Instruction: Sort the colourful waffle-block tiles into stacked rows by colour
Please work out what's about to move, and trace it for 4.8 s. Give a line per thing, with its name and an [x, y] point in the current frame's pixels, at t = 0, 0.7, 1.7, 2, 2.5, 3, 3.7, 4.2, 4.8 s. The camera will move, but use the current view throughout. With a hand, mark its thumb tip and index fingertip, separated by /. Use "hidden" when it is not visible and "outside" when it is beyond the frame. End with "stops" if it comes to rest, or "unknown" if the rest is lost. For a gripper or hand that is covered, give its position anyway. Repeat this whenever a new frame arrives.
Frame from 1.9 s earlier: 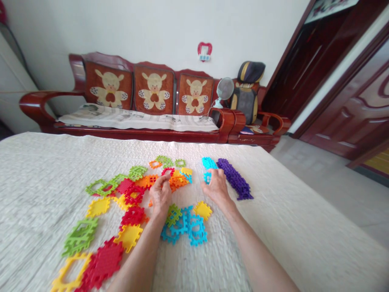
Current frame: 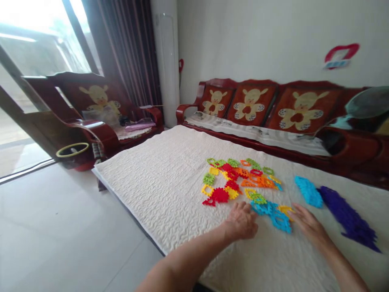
blue waffle tile with round hole: [281, 222] [277, 212] [272, 211] [272, 211] [274, 212] [277, 213] [275, 211] [279, 211] [279, 213]
solid yellow waffle tile: [286, 212] [279, 205] hidden hidden [282, 205] stops
left hand: [258, 226]/[256, 219] [241, 214]/[248, 210] [222, 169]/[218, 164] [218, 163]/[215, 161] [219, 187]/[219, 171] [225, 191]/[224, 176] [263, 191]/[262, 188] [269, 192]/[272, 193] [271, 189]/[279, 190]
right hand: [290, 212]/[290, 205] [275, 215]/[279, 203] [267, 213]/[274, 203] [268, 213]/[274, 203] [269, 213]/[275, 203] [270, 214]/[279, 203] [272, 217]/[277, 203] [275, 217]/[280, 203] [276, 216]/[280, 204]

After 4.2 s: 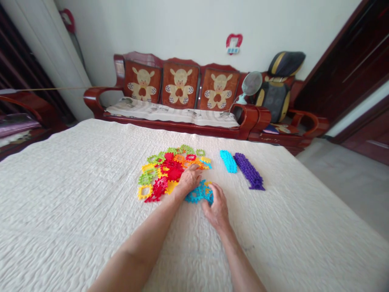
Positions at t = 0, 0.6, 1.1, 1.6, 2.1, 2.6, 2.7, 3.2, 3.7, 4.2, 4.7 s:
blue waffle tile with round hole: [208, 194] [208, 195] [221, 190] [227, 186] [232, 184] [229, 184] [229, 183] [233, 169] stops
right hand: [207, 200]/[209, 184] [207, 198]/[209, 185] [218, 191]/[222, 179] [227, 190]/[226, 181] [232, 182]/[237, 173] [228, 186]/[227, 177] [228, 185]/[231, 176] [230, 170]/[236, 162] [229, 168]/[235, 162] [229, 169]/[235, 162] [211, 177]/[209, 177]

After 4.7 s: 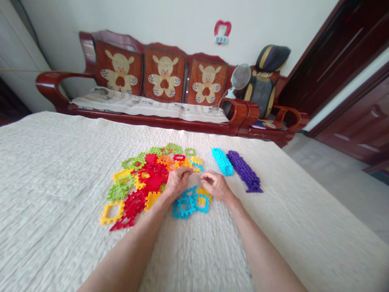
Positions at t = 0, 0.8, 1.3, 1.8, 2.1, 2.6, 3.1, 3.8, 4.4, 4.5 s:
blue waffle tile with square hole: [202, 204] [210, 189] [217, 185] [208, 179] [208, 175] [212, 180] [212, 182] [230, 172] stops
right hand: [203, 181]/[201, 182] [210, 187]/[206, 187] [218, 181]/[211, 179] [215, 177]/[209, 175] [213, 178]/[210, 173] [214, 180]/[215, 179] [213, 188]/[209, 174] [227, 172]/[233, 168] stops

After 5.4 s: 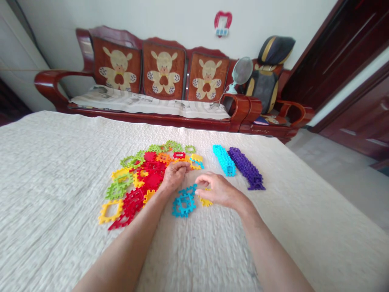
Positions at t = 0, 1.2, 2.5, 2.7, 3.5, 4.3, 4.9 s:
blue waffle frame tile: [183, 208] [183, 208] [184, 193] [183, 195] [204, 175] [231, 169] [232, 171]
blue waffle tile with cut-out: [186, 200] [195, 183] [200, 174] stops
left hand: [186, 168]/[190, 166] [187, 167]/[189, 164] [181, 163]/[182, 160] [181, 163]/[183, 160] [189, 176]/[196, 174] [192, 178]/[197, 178] [192, 178]/[197, 177]
right hand: [198, 191]/[196, 184] [191, 189]/[187, 175] [185, 198]/[182, 188] [183, 202]/[181, 190] [203, 178]/[202, 168] [233, 176]/[229, 161] [230, 175]/[228, 162]

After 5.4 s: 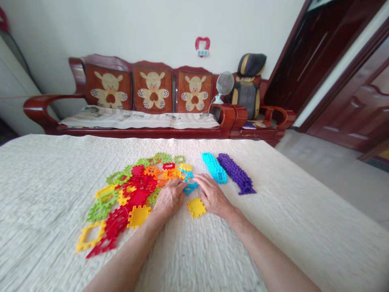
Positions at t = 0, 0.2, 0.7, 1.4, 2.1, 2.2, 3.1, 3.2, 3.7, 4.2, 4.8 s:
blue waffle tile with cut-out: [191, 183] [194, 184] [200, 183] [215, 178] [221, 179] [219, 178] [221, 180] [221, 180] hidden hidden hidden
blue waffle tile: [188, 190] [188, 190] [188, 190] [188, 190] [188, 190] [188, 190] [193, 188] [193, 188] [202, 183] [220, 181] [222, 184]
right hand: [204, 192]/[193, 179] [201, 192]/[191, 183] [207, 182]/[200, 177] [222, 177]/[214, 171] [226, 175]/[221, 166] [219, 178]/[214, 170] [201, 189]/[195, 185] [201, 189]/[195, 184] [209, 183]/[204, 180] [227, 178]/[220, 175] [200, 191]/[193, 187]

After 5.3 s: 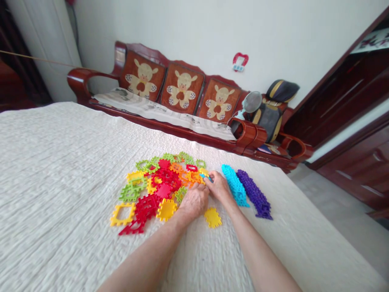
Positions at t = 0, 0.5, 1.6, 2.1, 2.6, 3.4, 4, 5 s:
blue waffle tile: [207, 178] [215, 189] [242, 203] [247, 206] stops
left hand: [205, 195]/[208, 197] [205, 195]/[207, 198] [205, 195]/[206, 198] [205, 194]/[209, 194] [204, 192]/[209, 187] [194, 185]/[194, 186] [221, 226]/[220, 211] [203, 191]/[201, 189]
right hand: [206, 178]/[208, 175] [216, 189]/[213, 185] [246, 207]/[242, 194] [228, 197]/[224, 186] [215, 181]/[211, 175] [206, 184]/[202, 174] [219, 176]/[216, 172] [216, 177]/[215, 173]

